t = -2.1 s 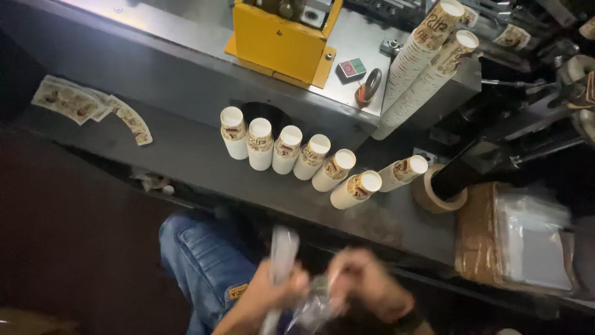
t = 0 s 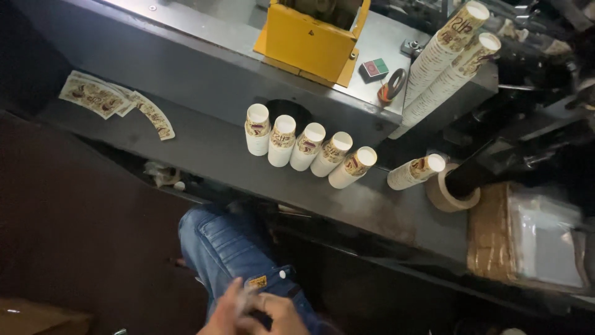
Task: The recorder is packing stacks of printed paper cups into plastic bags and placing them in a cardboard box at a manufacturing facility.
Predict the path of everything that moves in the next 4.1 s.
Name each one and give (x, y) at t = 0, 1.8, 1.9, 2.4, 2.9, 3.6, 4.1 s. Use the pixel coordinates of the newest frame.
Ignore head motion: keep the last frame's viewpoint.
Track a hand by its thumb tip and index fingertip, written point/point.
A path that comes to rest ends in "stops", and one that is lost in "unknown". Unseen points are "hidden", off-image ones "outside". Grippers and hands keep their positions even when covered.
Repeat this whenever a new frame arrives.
bundle of clear plastic bags: (242, 305) (291, 306) (281, 276) (319, 258) (323, 217) (345, 235) (338, 219)
single clear plastic bag: hidden (317, 323) (327, 279) (338, 233) (350, 186) (373, 244) (363, 236)
left hand: (238, 300)/(234, 281) (284, 324)/(286, 330) (304, 277)/(306, 288) (333, 224)/(336, 226) (350, 196)/(343, 178) (369, 238)/(374, 225) (363, 215)/(365, 220)
right hand: (245, 318)/(249, 303) (316, 320)/(317, 320) (343, 256)/(343, 257) (399, 172)/(400, 167) (376, 161)/(378, 159) (393, 197)/(390, 190) (375, 175)/(380, 172)

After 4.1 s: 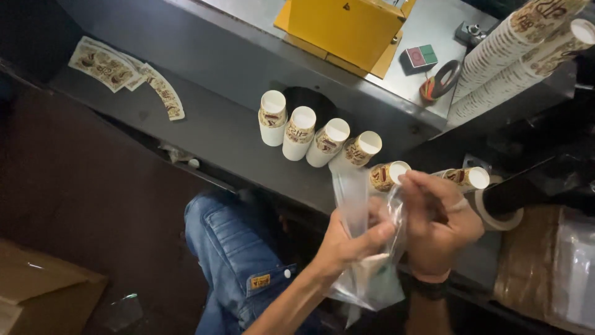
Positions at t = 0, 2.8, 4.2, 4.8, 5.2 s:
bundle of clear plastic bags: (355, 228) (273, 232) (291, 287) (293, 280) (291, 280)
long stack of printed cups: hidden hidden (444, 248) (423, 153) (421, 143)
left hand: (387, 229)/(386, 231) (281, 228)/(293, 229) (297, 245)/(335, 263) (301, 239)/(309, 241) (301, 240)/(308, 243)

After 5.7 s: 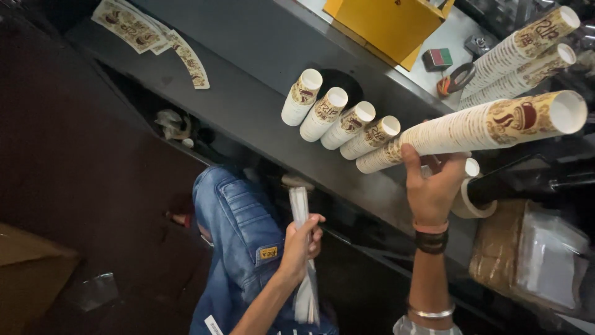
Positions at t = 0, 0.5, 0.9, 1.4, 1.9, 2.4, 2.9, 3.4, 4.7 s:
long stack of printed cups: (465, 132) (485, 170) (426, 164) (466, 158) (452, 181) (439, 186) (491, 188) (444, 199) (444, 211)
right hand: (405, 148)/(440, 128) (428, 174)/(468, 155) (404, 174)/(423, 169) (435, 172)/(468, 152) (429, 185)/(457, 178) (420, 191)/(448, 178) (456, 191)/(500, 178) (429, 193)/(458, 176) (429, 213)/(458, 208)

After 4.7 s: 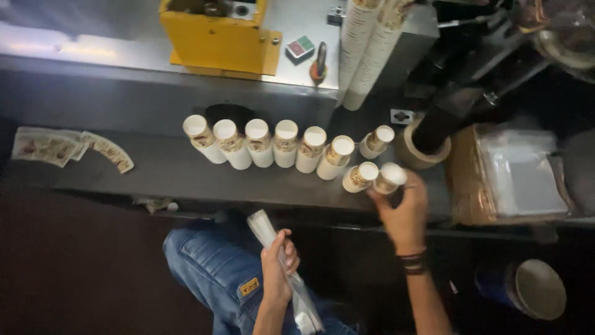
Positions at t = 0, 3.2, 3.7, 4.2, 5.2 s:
bundle of clear plastic bags: (284, 270) hidden hidden (278, 278) (260, 276)
single clear plastic bag: hidden (236, 311) (261, 317) (314, 302) hidden
right hand: (374, 188)/(401, 171) (238, 304)/(236, 292) (266, 301)/(274, 314) (324, 286)/(325, 286) unknown

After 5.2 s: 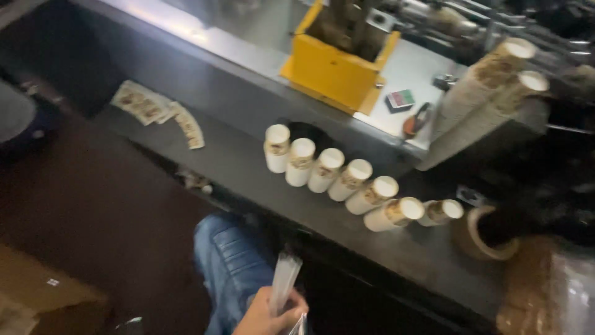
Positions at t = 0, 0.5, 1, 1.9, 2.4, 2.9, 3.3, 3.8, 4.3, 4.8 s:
bundle of clear plastic bags: (284, 293) (246, 309) (251, 309) (259, 308) (243, 307) (250, 310) (316, 306) (354, 287) (275, 295) (237, 325)
short stack of printed cups: (392, 214) (392, 214) (392, 214) (392, 214) (392, 214) (392, 214) (392, 214) (396, 233) outside outside
single clear plastic bag: hidden hidden hidden (280, 334) (272, 334) outside outside (414, 205) outside outside
left hand: (302, 312)/(299, 311) (267, 313)/(283, 292) outside/(216, 327) (269, 308)/(275, 309) (272, 317)/(277, 308) (280, 321)/(281, 320) (325, 334)/outside (368, 241)/(370, 241) (294, 310)/(296, 311) outside/(251, 319)

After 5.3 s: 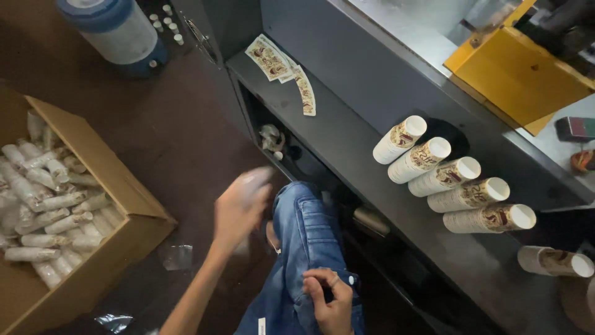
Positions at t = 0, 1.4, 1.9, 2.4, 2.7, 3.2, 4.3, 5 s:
bundle of clear plastic bags: (247, 200) (276, 70) (256, 62) (340, 243) (343, 236) (348, 239) (342, 308) outside
curved printed paper cup blank: (305, 90) (283, 60) (309, 93) stops
left hand: (261, 189)/(261, 171) (265, 79)/(271, 61) (264, 74)/(258, 65) (346, 246)/(354, 253) (353, 239)/(360, 247) (359, 237)/(367, 243) (369, 307)/(372, 275) outside/(395, 296)

